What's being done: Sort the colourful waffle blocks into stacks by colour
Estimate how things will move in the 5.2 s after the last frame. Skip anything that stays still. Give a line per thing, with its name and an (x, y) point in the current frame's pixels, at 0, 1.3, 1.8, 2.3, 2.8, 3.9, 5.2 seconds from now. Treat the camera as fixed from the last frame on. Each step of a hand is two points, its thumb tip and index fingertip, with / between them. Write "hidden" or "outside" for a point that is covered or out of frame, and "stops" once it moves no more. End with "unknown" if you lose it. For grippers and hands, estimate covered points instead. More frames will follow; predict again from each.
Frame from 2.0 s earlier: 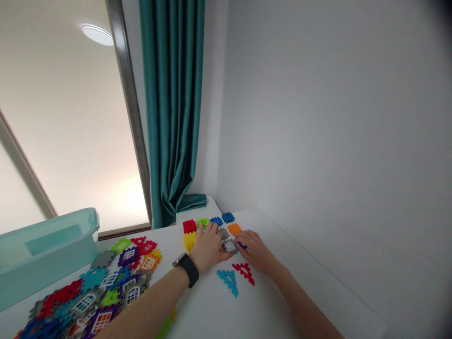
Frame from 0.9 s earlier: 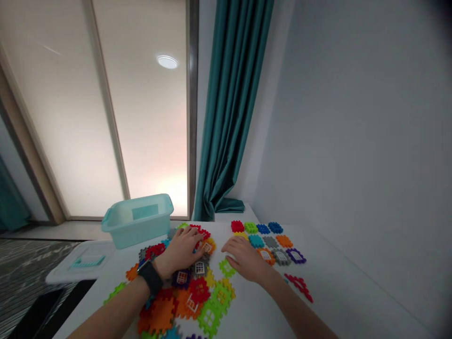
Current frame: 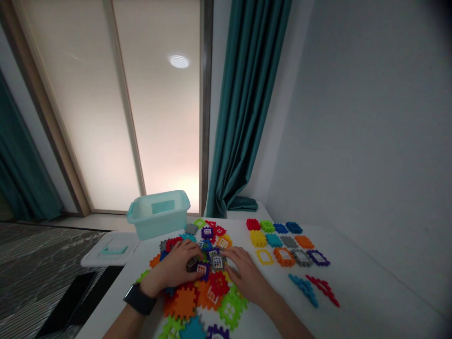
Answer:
purple waffle block with white window: (201, 269) (220, 258) (216, 255) (216, 259) (216, 256) (216, 255) (217, 262)
left hand: (202, 276)/(202, 267) (214, 267)/(215, 250) (210, 267)/(211, 249) (211, 273)/(212, 255) (213, 269)/(211, 252) (209, 267)/(211, 248) (214, 264)/(212, 267)
right hand: (228, 267)/(220, 257) (227, 258)/(222, 253) (227, 264)/(220, 251) stops

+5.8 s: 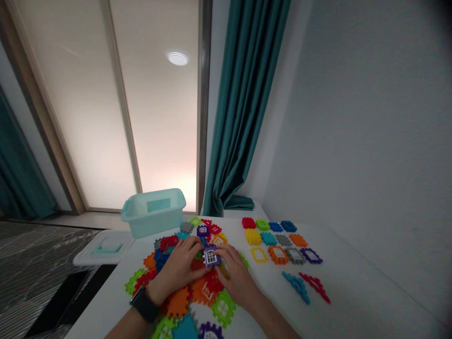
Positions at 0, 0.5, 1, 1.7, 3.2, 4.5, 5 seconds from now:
purple waffle block with white window: (210, 256) (214, 261) (237, 267) (300, 261) (311, 255) stops
left hand: (204, 269)/(205, 253) (209, 274)/(208, 259) (233, 285)/(229, 265) (288, 269)/(286, 258) (297, 256)/(295, 250) (223, 243)/(223, 239) (201, 257)/(205, 251)
right hand: (221, 268)/(212, 256) (223, 272)/(215, 262) (244, 282)/(237, 268) (303, 274)/(295, 262) (314, 262)/(308, 255) (246, 248)/(240, 244) (221, 258)/(216, 255)

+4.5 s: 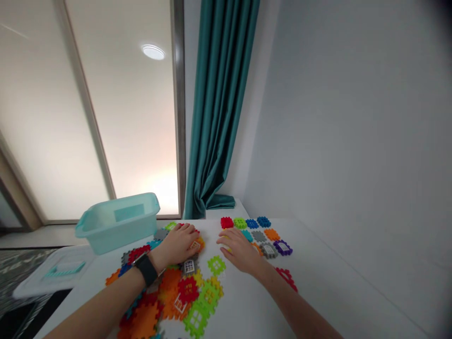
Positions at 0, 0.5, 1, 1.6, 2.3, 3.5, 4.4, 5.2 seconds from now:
solid orange waffle block: (170, 280) (170, 280) (170, 280) (170, 280) (170, 277) (176, 271) (182, 269) (185, 268)
lime green waffle block with window: (217, 266) (211, 268) (204, 272) (202, 277) (213, 266) (213, 266) hidden hidden
orange waffle block with white window: (178, 305) (178, 305) (178, 305) (178, 305) (177, 304) (184, 313) stops
left hand: (199, 247)/(199, 243) (174, 267)/(179, 259) (164, 287)/(171, 277) (165, 281)/(174, 270) (169, 284)/(168, 272) (171, 264)/(172, 264) (180, 281)/(184, 260) (182, 282)/(184, 256)
right hand: (222, 249)/(216, 246) (197, 263)/(191, 261) (202, 275)/(195, 275) (199, 279)/(191, 280) (184, 312)/(174, 307) (191, 272)/(187, 264) (198, 272)/(190, 276) (195, 277)/(189, 261)

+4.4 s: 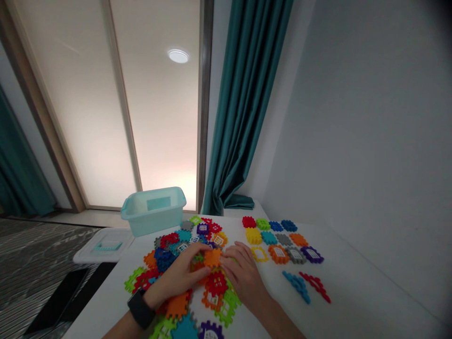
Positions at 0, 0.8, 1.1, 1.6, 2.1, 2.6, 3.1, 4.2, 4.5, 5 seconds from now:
solid orange waffle block: (213, 258) (215, 258) (215, 259) (213, 258) (215, 261) (216, 262) (213, 256) (219, 254) (230, 252) (270, 247)
left hand: (209, 269)/(212, 251) (210, 271)/(212, 247) (209, 272)/(210, 251) (206, 269)/(208, 251) (208, 261)/(206, 267) (209, 266)/(208, 268) (203, 270)/(207, 250) (209, 268)/(212, 250) (220, 265)/(224, 249) (262, 259)/(263, 245)
right hand: (226, 264)/(218, 266) (223, 268)/(217, 252) (224, 268)/(217, 251) (225, 266)/(217, 259) (225, 257)/(226, 266) (227, 263)/(222, 265) (225, 265)/(219, 263) (229, 265)/(222, 259) (239, 262)/(232, 256) (282, 256)/(271, 250)

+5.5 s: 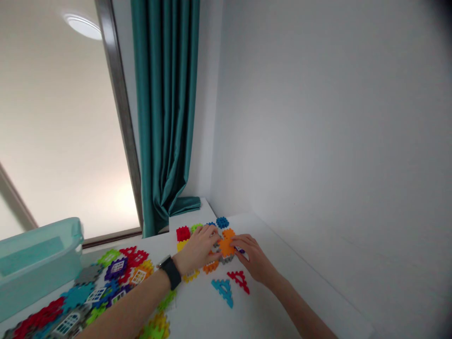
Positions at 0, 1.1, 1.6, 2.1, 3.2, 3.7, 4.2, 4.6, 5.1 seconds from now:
solid orange waffle block: (227, 247) (230, 234) (230, 235) (230, 235) hidden (228, 236) stops
left hand: (221, 257)/(220, 246) (226, 238)/(224, 233) (226, 241)/(224, 234) (226, 240)/(223, 234) (197, 246)/(195, 241) (147, 268)/(148, 261) (82, 306)/(91, 297) (56, 311)/(66, 304) (30, 332)/(40, 326)
right hand: (237, 252)/(230, 249) (239, 235)/(234, 232) (238, 237)/(232, 233) (237, 237)/(232, 234) (214, 242)/(207, 242) (174, 261)/(165, 261) (131, 295)/(122, 295) (103, 307)/(93, 308) (76, 314)/(72, 305)

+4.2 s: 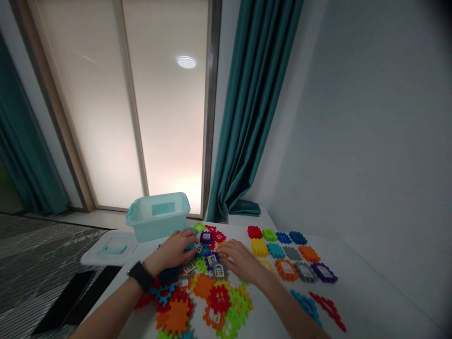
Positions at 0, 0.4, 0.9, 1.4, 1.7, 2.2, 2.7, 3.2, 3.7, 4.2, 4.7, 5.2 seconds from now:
red waffle block with window: (173, 246) (174, 246) (174, 247) (176, 248) (175, 247) (201, 254) (216, 269) (219, 274) (218, 278) (215, 268) stops
left hand: (196, 250)/(199, 248) (184, 246)/(186, 245) (172, 251)/(174, 250) (173, 253)/(172, 252) (170, 250)/(170, 248) (190, 259)/(194, 254) (206, 277)/(207, 271) (210, 290)/(217, 264) (211, 294)/(215, 270) (208, 282)/(210, 263) (206, 282)/(211, 262) (212, 284)/(211, 271)
right hand: (222, 260)/(216, 257) (205, 259)/(199, 256) (189, 255)/(186, 247) (191, 257)/(189, 252) (194, 258)/(190, 252) (217, 270)/(210, 259) (225, 277)/(221, 279) (227, 271)/(223, 267) (224, 273)/(220, 266) (226, 280)/(218, 272) (226, 279)/(219, 273) (230, 277)/(222, 276)

